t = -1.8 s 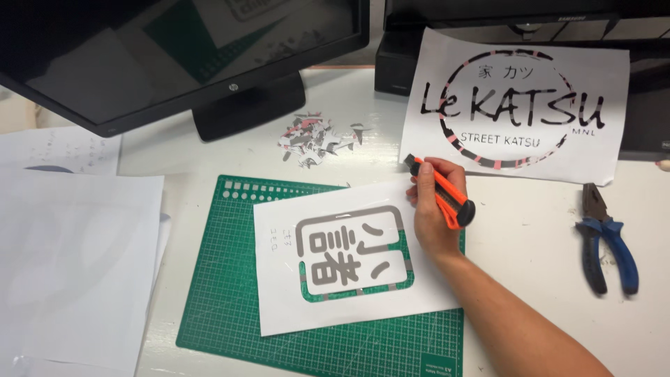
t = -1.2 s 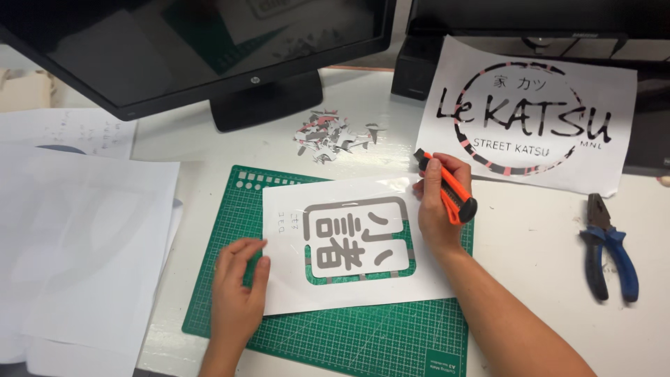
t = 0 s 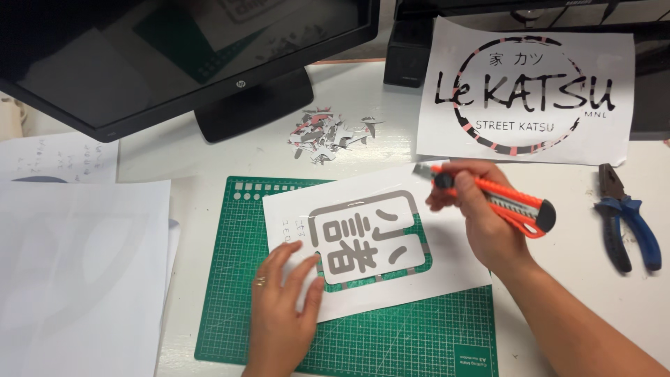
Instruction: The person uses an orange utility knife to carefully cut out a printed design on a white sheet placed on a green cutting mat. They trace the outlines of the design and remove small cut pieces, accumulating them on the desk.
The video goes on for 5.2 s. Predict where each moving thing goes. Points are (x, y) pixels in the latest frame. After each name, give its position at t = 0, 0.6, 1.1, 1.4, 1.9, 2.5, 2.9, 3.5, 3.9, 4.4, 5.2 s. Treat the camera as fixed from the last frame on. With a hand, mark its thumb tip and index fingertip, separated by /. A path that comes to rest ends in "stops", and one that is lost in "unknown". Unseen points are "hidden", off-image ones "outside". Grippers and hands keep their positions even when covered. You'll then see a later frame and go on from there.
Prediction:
orange utility knife: (488, 197) (492, 224) (474, 262) (487, 214) (436, 218) (437, 219) (432, 217) (437, 214) (444, 212) (456, 213) (458, 229)
small curved gray paper piece: (398, 254) (397, 254) (398, 255) (398, 255) (398, 258) (398, 258) (398, 258) (398, 258) (401, 252) (403, 252) (398, 235)
left hand: (319, 280)/(312, 258) (393, 303)/(386, 272) (392, 247)/(390, 194) (397, 260)/(395, 196) (387, 264)/(395, 195) (388, 263)/(394, 197) (389, 263)/(395, 195) (395, 254)/(394, 190) (396, 255)/(392, 193) (396, 252)/(391, 196) (395, 244)/(395, 191)
right hand: (463, 180)/(451, 172) (460, 208)/(458, 195) (440, 248)/(443, 233) (473, 232)/(466, 213) (420, 246)/(425, 212) (419, 247)/(425, 214) (414, 245)/(422, 212) (411, 234)/(432, 212) (417, 225)/(439, 212) (426, 220)/(455, 212) (433, 238)/(450, 221)

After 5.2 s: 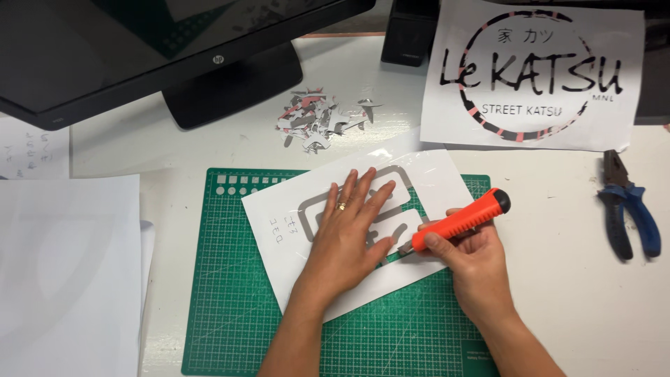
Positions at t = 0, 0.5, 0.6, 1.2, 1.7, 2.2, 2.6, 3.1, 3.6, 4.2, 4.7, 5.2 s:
orange utility knife: (459, 223) (458, 215) (454, 207) (451, 195) (461, 195) (462, 190) (467, 214) (468, 222) (463, 256) (436, 286) (410, 291) (463, 271)
left hand: (393, 241)/(392, 183) (391, 246)/(391, 185) (391, 246)/(391, 185) (390, 244)/(390, 187) (389, 245)/(390, 188) (388, 244)/(396, 195) (393, 236)/(396, 202) (390, 223)/(388, 203) (392, 223)/(388, 204) (394, 225)/(387, 203) (395, 226)/(387, 204) (378, 240)/(389, 199)
right hand: (433, 234)/(449, 214) (429, 229)/(451, 209) (426, 227)/(445, 204) (428, 213)/(443, 197) (434, 205)/(454, 196) (440, 204)/(449, 194) (434, 216)/(446, 203) (432, 233)/(430, 216) (432, 249)/(428, 229) (409, 270)/(414, 243) (396, 269)/(409, 247) (432, 256)/(431, 235)

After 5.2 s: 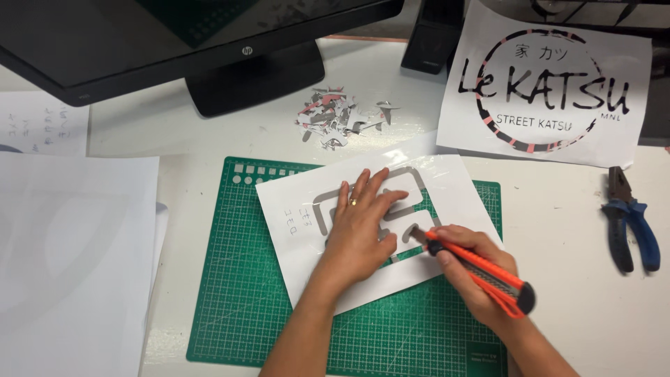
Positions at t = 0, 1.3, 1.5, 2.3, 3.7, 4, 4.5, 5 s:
orange utility knife: (474, 270) (449, 287) (437, 294) (451, 288) (467, 230) (461, 211) (467, 191) (468, 188)
left hand: (392, 237)/(404, 198) (391, 241)/(403, 201) (392, 240)/(403, 201) (392, 241)/(403, 202) (402, 238)/(402, 201) (402, 239)/(410, 208) (410, 246)/(411, 223) (406, 234)/(390, 219)
right hand: (444, 255)/(444, 235) (411, 274)/(425, 248) (399, 281)/(422, 250) (422, 274)/(417, 255) (445, 227)/(438, 229) (440, 226)/(443, 203) (457, 202)/(450, 185) (458, 198)/(447, 188)

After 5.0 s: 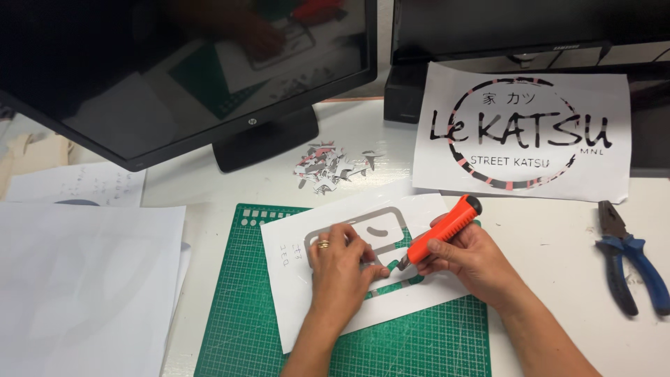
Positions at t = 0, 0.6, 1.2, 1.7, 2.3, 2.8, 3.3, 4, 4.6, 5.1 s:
orange utility knife: (443, 230) (443, 228) (439, 243) (536, 230) (460, 324) (436, 332) (432, 336) (444, 313) (431, 315) (400, 334)
white sheet with gray character design: (362, 258) (364, 258) (361, 269) (376, 282) (370, 286) stops
small curved gray paper piece: (380, 263) (343, 221) (309, 182) hidden hidden hidden hidden hidden hidden hidden
left hand: (385, 274)/(369, 260) (375, 263)/(370, 249) (315, 189)/(311, 178) (369, 247)/(353, 205) (388, 273)/(387, 218) (391, 274)/(389, 220) (390, 273)/(389, 221) (375, 265)/(387, 216) (379, 269)/(388, 219) (379, 269)/(389, 220)
right hand: (432, 240)/(427, 231) (434, 239)/(428, 231) (433, 252)/(427, 249) (510, 215)/(508, 222) (429, 306)/(439, 292) (413, 309)/(421, 295) (410, 315)/(416, 306) (416, 297)/(421, 285) (404, 305)/(403, 285) (385, 310)/(393, 296)

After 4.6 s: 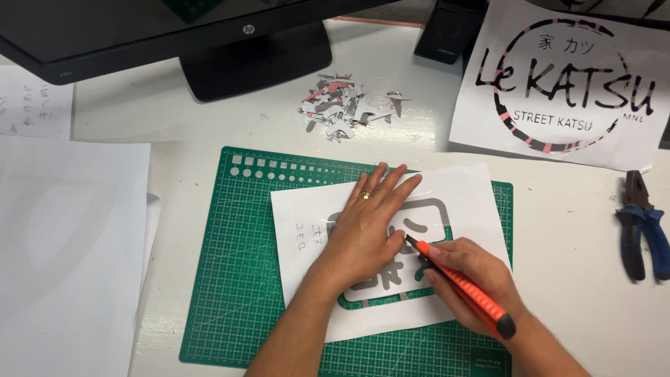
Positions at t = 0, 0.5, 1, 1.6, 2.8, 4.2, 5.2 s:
orange utility knife: (463, 287) (428, 306) (441, 309) (478, 251) (483, 262) (488, 231) (465, 203)
left hand: (398, 232)/(417, 176) (397, 232)/(417, 178) (398, 234)/(418, 179) (400, 234)/(418, 182) (406, 239)/(422, 186) (409, 251)/(425, 191) (393, 261)/(404, 177)
right hand: (428, 274)/(431, 253) (407, 279)/(422, 266) (420, 289)/(425, 270) (454, 237)/(435, 241) (455, 260)/(466, 249) (460, 234)/(460, 231) (446, 230)/(453, 186)

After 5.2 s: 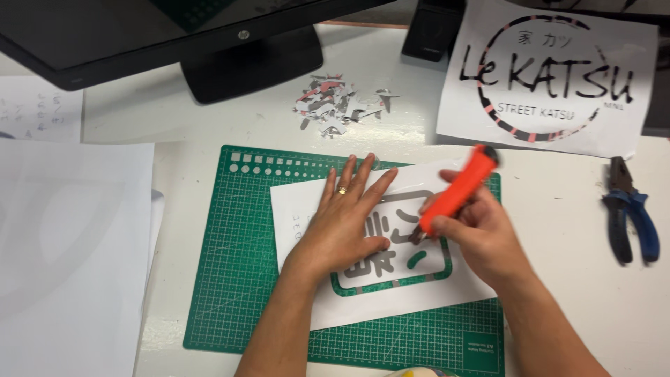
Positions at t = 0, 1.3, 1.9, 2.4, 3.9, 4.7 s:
orange utility knife: (457, 193) (442, 186) (452, 191) (467, 232) (455, 278) (461, 246)
left hand: (390, 251)/(398, 170) (384, 239)/(399, 171) (390, 232)/(399, 170) (388, 233)/(391, 169) (383, 238)/(395, 172) (396, 242)/(393, 162)
right hand: (440, 219)/(446, 178) (418, 207)/(431, 183) (415, 209)/(433, 199) (428, 241)/(425, 226) (427, 272)/(414, 252) (436, 242)/(432, 240)

